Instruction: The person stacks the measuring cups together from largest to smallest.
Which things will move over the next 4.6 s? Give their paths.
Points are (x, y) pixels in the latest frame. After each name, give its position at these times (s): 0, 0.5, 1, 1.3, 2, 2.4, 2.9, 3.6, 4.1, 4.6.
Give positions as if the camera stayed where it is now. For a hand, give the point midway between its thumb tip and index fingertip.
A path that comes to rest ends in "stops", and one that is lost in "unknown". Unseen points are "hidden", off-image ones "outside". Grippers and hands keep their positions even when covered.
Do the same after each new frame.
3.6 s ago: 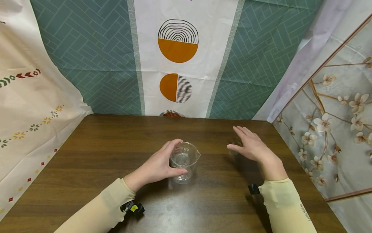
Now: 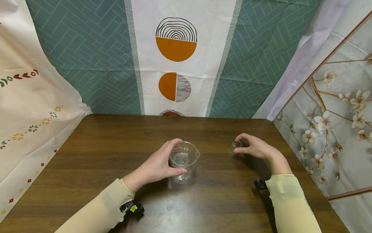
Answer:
small clear glass beaker: (235, 147) (235, 147) (235, 147) (235, 147) (235, 147) (235, 146) (233, 146) (231, 145) (228, 144) (224, 144)
right hand: (234, 146) (234, 146) (233, 146) (233, 146) (234, 147) (233, 146) (232, 145) (230, 143) (227, 143) (223, 144)

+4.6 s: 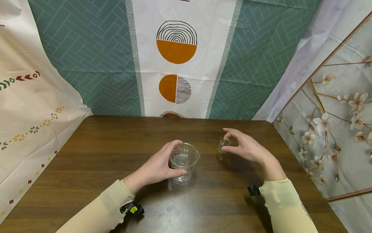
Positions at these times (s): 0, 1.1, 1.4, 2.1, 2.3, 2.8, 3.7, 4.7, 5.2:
small clear glass beaker: (224, 146) (218, 146) (217, 146) (213, 147) (211, 148) (208, 148) (203, 147) (194, 149) (188, 151)
right hand: (222, 145) (217, 147) (215, 147) (211, 148) (209, 149) (206, 150) (201, 149) (191, 150) (185, 153)

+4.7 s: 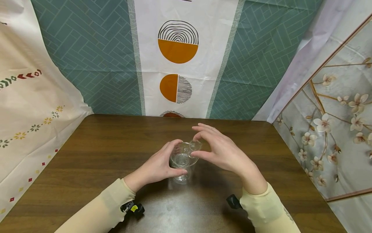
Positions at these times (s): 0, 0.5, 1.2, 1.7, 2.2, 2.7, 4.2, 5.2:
small clear glass beaker: (195, 149) (189, 151) (184, 153) (182, 154) (182, 155) (181, 156) stops
right hand: (192, 150) (186, 152) (181, 153) (180, 155) (180, 156) stops

